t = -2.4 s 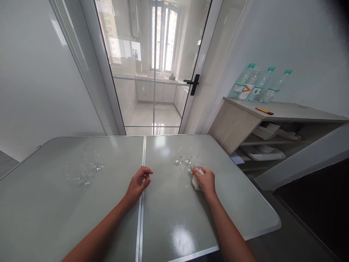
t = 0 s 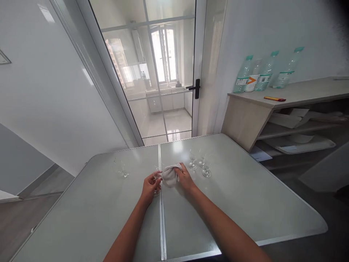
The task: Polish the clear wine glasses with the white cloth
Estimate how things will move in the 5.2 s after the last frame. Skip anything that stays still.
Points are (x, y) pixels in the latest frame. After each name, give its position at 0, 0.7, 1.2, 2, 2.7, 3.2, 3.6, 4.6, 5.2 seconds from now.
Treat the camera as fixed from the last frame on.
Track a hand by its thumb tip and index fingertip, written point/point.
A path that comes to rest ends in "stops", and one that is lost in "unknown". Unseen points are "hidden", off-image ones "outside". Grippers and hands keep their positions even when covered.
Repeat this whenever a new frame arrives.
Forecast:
white cloth: (171, 175) (171, 169) (172, 176) (176, 179) (176, 172) (186, 157) (171, 184) (166, 181) (166, 171)
clear wine glass: (159, 180) (163, 174) (169, 179) (172, 182) (169, 178) (169, 179) (173, 188) hidden (164, 177)
left hand: (161, 179)/(162, 173) (163, 182)/(160, 173) (167, 182)/(167, 186) (168, 180)/(166, 193) (167, 181)/(166, 188) (164, 178)/(170, 178) (170, 187)/(171, 185) (167, 189)/(164, 188) (162, 177)/(160, 175)
right hand: (175, 167)/(174, 169) (172, 173)/(171, 167) (174, 169)/(169, 164) (176, 172)/(170, 171) (176, 172)/(173, 164) (185, 161)/(184, 157) (178, 182)/(174, 183) (168, 186)/(166, 184) (170, 173)/(170, 172)

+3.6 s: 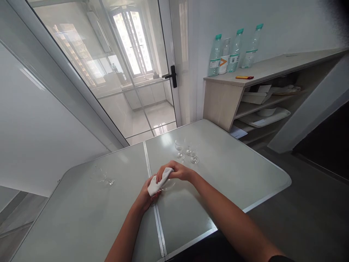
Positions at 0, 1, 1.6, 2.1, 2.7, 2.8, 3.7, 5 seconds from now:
white cloth: (159, 182) (155, 179) (153, 169) (150, 179) (151, 186) (149, 186) hidden (160, 188)
clear wine glass: (164, 183) hidden (151, 176) (147, 178) (144, 175) (142, 175) (134, 176) (133, 174)
left hand: (160, 184)/(161, 181) (158, 186)/(154, 186) (150, 176)/(148, 174) (144, 177)/(146, 168) (138, 176)/(147, 170) (140, 177)/(145, 170) (134, 177)/(129, 170) (138, 176)/(128, 170)
right hand: (166, 177)/(162, 180) (157, 183)/(155, 182) (157, 170)/(157, 169) (149, 181)/(150, 172) (150, 178)/(148, 182) (149, 180)/(147, 181) unknown

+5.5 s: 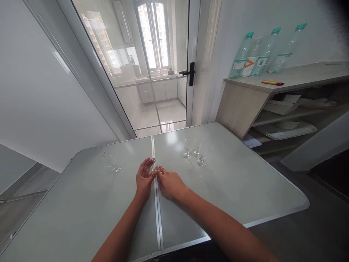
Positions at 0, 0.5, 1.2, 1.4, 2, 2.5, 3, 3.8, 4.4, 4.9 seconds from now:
white cloth: (161, 187) (173, 189) (178, 178) (179, 180) (161, 184) (163, 174) (163, 170) (163, 173) (164, 173) (163, 177)
clear wine glass: (151, 167) (171, 158) (178, 149) stops
clear wine glass: (112, 163) (112, 163) (112, 163) (112, 163) (109, 162) (138, 164) (153, 171) (158, 174) (159, 174) (157, 181)
left hand: (157, 171)/(149, 159) (150, 167)/(145, 163) (120, 166)/(84, 171) (120, 165)/(87, 170) (117, 166)/(108, 165) (137, 167)/(135, 159) (151, 175)/(152, 167) (160, 181)/(157, 170) (162, 181)/(158, 171) (158, 175)/(159, 187)
right hand: (162, 182)/(156, 171) (171, 175)/(168, 162) (177, 165)/(175, 156) (178, 166)/(175, 159) (164, 180)/(161, 175) (167, 167)/(165, 162) (161, 173)/(157, 161) (168, 177)/(158, 162) (170, 176)/(159, 165) (170, 180)/(155, 172)

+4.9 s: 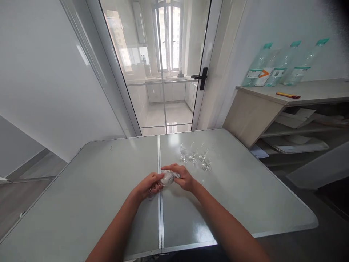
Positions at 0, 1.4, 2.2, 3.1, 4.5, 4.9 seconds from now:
white cloth: (169, 177) (167, 166) (161, 167) (160, 170) (166, 172) (164, 170)
clear wine glass: (165, 180) (167, 175) (164, 163) (157, 171) (155, 166) (150, 165)
left hand: (164, 174)/(163, 186) (167, 183)/(157, 173) (157, 171)/(158, 167) (148, 166)/(154, 165) (147, 163)/(153, 159) (149, 166)/(145, 159)
right hand: (176, 180)/(162, 171) (175, 166)/(167, 163) (163, 179)/(155, 170) (165, 168)/(156, 167) (166, 166)/(165, 169) (163, 174)/(160, 166)

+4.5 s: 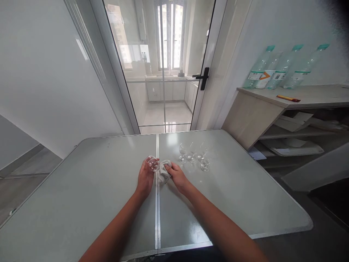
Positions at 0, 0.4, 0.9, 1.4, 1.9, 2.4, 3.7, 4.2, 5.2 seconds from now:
white cloth: (165, 171) (162, 169) (167, 170) (171, 170) (167, 175) (166, 176) hidden (193, 179) (167, 203)
clear wine glass: (153, 164) (149, 164) (147, 164) (157, 173) (152, 167) (151, 165) hidden (198, 160) (196, 161)
left hand: (146, 162)/(152, 158) (148, 165)/(144, 157) (150, 167)/(142, 158) (166, 180)/(154, 168) (155, 175)/(151, 159) (155, 170)/(149, 157) (165, 174)/(163, 166) (166, 174)/(164, 168) (169, 183)/(161, 187)
right hand: (165, 165)/(164, 168) (161, 173)/(158, 165) (165, 167)/(163, 167) (169, 169)/(171, 168) (162, 173)/(162, 171) (162, 173)/(163, 171) unknown

